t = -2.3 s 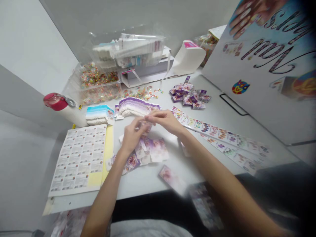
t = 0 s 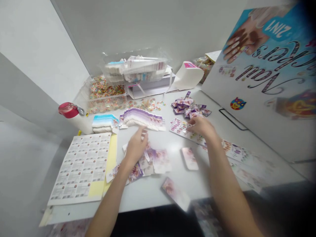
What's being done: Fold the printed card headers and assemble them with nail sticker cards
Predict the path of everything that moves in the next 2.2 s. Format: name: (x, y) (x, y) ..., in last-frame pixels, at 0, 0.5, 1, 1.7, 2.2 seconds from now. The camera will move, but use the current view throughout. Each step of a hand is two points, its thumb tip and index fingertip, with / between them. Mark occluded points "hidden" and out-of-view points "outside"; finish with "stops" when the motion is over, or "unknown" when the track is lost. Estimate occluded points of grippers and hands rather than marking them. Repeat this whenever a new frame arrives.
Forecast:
long nail sticker strip: (207, 140) (195, 127) (157, 149) (157, 145) (159, 147)
left hand: (146, 135)/(148, 127) (154, 137)/(154, 129) (139, 129)/(161, 129) (144, 129)/(141, 121) (142, 128)/(144, 126)
right hand: (188, 130)/(188, 125) (213, 102)/(210, 102) (168, 116)/(178, 109) (153, 128)/(152, 125) (152, 128)/(151, 123)

